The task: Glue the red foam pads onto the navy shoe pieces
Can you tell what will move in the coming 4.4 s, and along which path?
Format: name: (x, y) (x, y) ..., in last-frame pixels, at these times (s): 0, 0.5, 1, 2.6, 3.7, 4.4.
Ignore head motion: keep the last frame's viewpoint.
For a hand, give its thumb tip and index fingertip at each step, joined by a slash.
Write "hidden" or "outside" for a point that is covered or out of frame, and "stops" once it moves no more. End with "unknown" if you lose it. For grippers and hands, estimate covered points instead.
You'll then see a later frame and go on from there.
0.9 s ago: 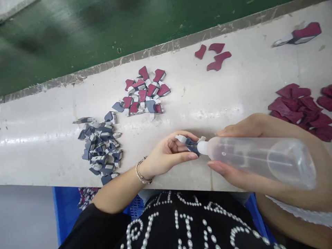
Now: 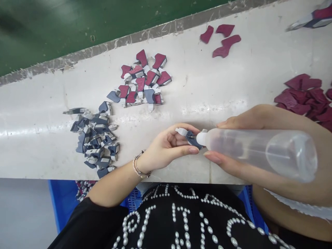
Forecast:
clear plastic glue bottle: (258, 151) (273, 150) hidden hidden (192, 93) (187, 96)
navy and white shoe piece: (191, 138) (190, 137) (188, 136) (185, 139) (175, 119) (182, 126)
left hand: (201, 151)/(199, 134) (199, 153)/(195, 131) (197, 151)/(189, 132) (195, 154)/(184, 135) (184, 127)/(169, 122) (190, 136)/(179, 125)
right hand: (208, 150)/(233, 143) (216, 155)/(235, 147) unknown

